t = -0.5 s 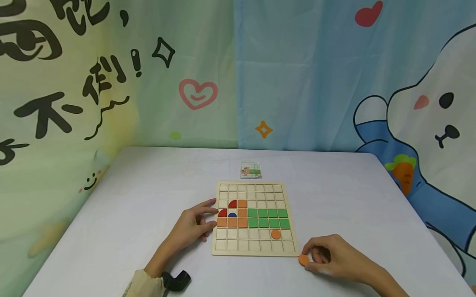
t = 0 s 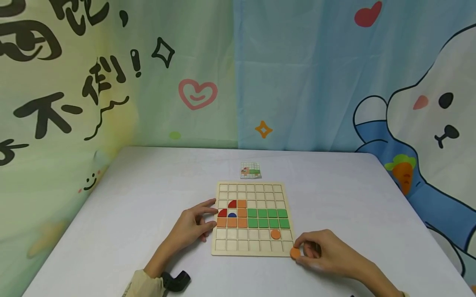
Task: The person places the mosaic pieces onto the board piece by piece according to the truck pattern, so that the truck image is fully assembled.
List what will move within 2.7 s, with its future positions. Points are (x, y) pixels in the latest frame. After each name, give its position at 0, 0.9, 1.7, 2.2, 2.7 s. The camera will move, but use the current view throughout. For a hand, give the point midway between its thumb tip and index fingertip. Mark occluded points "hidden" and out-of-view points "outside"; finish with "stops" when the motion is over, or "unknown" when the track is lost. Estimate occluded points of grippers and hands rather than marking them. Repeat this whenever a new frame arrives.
orange round mosaic piece: (295, 253) (272, 243) (247, 235) (234, 234) (232, 233)
right hand: (299, 253) (275, 242) (251, 235) (239, 233) (238, 233)

